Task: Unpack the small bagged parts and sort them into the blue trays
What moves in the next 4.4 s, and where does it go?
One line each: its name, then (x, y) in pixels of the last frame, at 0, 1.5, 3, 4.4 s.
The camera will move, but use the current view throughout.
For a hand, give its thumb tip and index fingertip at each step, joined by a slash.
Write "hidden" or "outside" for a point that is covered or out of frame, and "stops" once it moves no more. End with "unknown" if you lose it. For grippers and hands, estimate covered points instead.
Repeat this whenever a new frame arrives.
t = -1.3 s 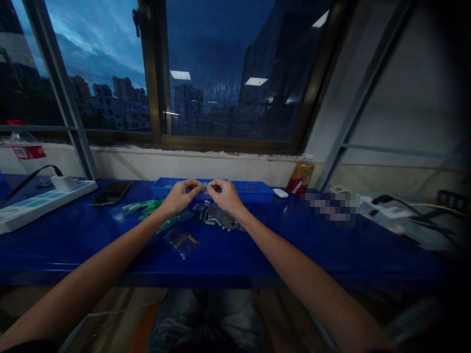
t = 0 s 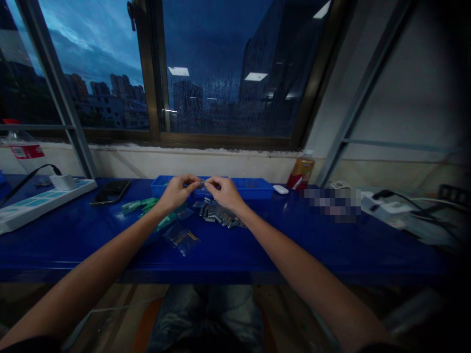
small clear bag of parts: (202, 183) (204, 184) (206, 181) (244, 169)
left hand: (202, 184)/(202, 185) (201, 186)/(203, 184) (206, 187)/(205, 191) (205, 199)/(206, 195)
right hand: (206, 184)/(204, 189) (206, 184)/(204, 188) (210, 179)/(210, 185) (247, 166)/(245, 168)

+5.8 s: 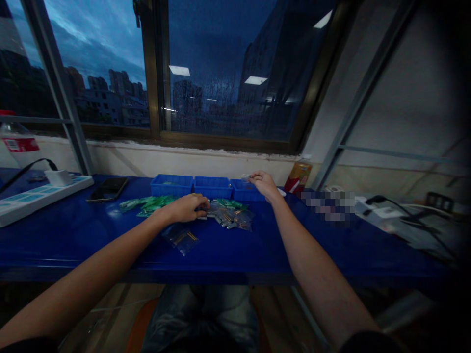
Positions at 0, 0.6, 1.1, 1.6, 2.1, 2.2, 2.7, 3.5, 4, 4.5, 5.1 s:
small clear bag of parts: (208, 208) (207, 205) (208, 203) (200, 183) (201, 189) (200, 189) (204, 183) (204, 183) (203, 180) (202, 181) (204, 188)
left hand: (204, 213)/(209, 209) (203, 208)/(208, 203) (206, 204)/(207, 198) (198, 183)/(196, 182) (195, 181)/(198, 176) (197, 179)/(199, 176) (205, 189)/(203, 192) (206, 185)/(203, 187) (206, 187)/(203, 189) (204, 187)/(203, 190) (207, 193)/(206, 195)
right hand: (250, 180)/(251, 177) (254, 175)/(255, 175) (258, 179)/(257, 177) (209, 181)/(208, 185) (206, 185)/(206, 186) (206, 186)/(206, 186) (206, 185)/(208, 185) (205, 184)/(206, 186) (210, 181)/(209, 184) (207, 183)/(207, 189) (207, 185)/(205, 189)

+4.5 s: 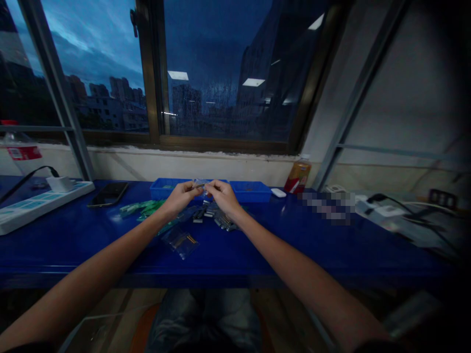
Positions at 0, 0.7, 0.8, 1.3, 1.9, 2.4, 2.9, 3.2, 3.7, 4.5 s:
small clear bag of parts: (201, 184) (203, 191) (202, 190) (203, 189) (202, 189) (204, 188) (205, 188) (206, 192) (206, 194) (234, 170)
left hand: (203, 189)/(202, 192) (206, 195)/(205, 198) (205, 195)/(204, 198) (205, 192)/(203, 195) (204, 189)/(203, 191) (204, 189)/(202, 193) (203, 187)/(203, 193) (203, 188)/(201, 195) (202, 188)/(202, 193) (206, 200)/(206, 197)
right hand: (206, 186)/(207, 192) (206, 187)/(204, 192) (204, 188)/(203, 192) (205, 189)/(203, 191) (205, 191)/(205, 192) (206, 188)/(206, 191) (207, 186)/(207, 189) (207, 185)/(207, 188) (206, 185)/(207, 186) (235, 172)/(234, 172)

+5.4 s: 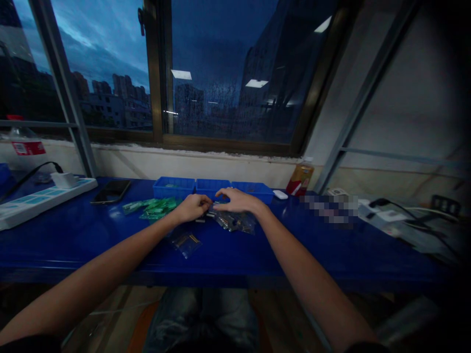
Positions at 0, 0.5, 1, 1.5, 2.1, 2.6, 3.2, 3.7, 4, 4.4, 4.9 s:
small clear bag of parts: (210, 208) (215, 207) (208, 184) (210, 187) (208, 188) (209, 188) (209, 188) (209, 187) (211, 191) (210, 186) (210, 190)
left hand: (208, 205)/(212, 206) (215, 206)/(215, 208) (206, 186)/(208, 192) (209, 190)/(207, 194) (208, 189)/(206, 195) (208, 192)/(205, 197) (208, 195)/(207, 196) (210, 190)/(206, 194) (210, 187)/(209, 188) (212, 191)/(209, 193) (207, 192)/(210, 191)
right hand: (216, 209)/(216, 200) (224, 196)/(226, 199) (214, 189)/(213, 190) (212, 188)/(213, 182) (208, 196)/(208, 194) (211, 192)/(211, 188) (212, 194)/(210, 196) (211, 196)/(214, 200) (212, 188)/(214, 197) (214, 185)/(214, 190) (215, 189)/(214, 185)

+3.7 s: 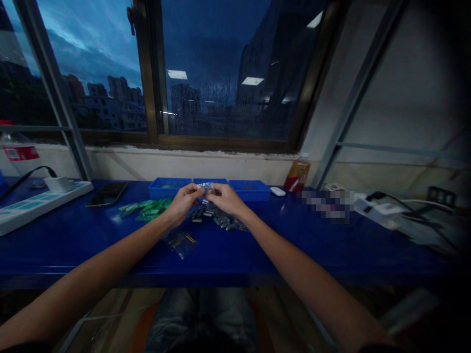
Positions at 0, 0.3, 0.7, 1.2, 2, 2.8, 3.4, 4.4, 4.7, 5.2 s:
small clear bag of parts: (205, 186) (208, 191) (207, 185) (207, 189) (203, 188) (202, 185) (209, 187) (251, 179) hidden hidden
left hand: (206, 190)/(203, 194) (206, 187)/(206, 187) (208, 190)/(205, 192) (203, 191)/(206, 191) (199, 180)/(203, 193) (201, 182)/(204, 190) (207, 191)/(209, 194) (196, 203)/(200, 203) (190, 201)/(187, 199) (194, 198)/(194, 199)
right hand: (208, 195)/(210, 199) (208, 187)/(211, 196) (210, 184)/(211, 189) (211, 188)/(210, 184) (211, 187)/(206, 188) (211, 188)/(203, 187) (211, 185)/(206, 188) (251, 179)/(249, 174) (240, 183)/(234, 182) (221, 190)/(215, 190)

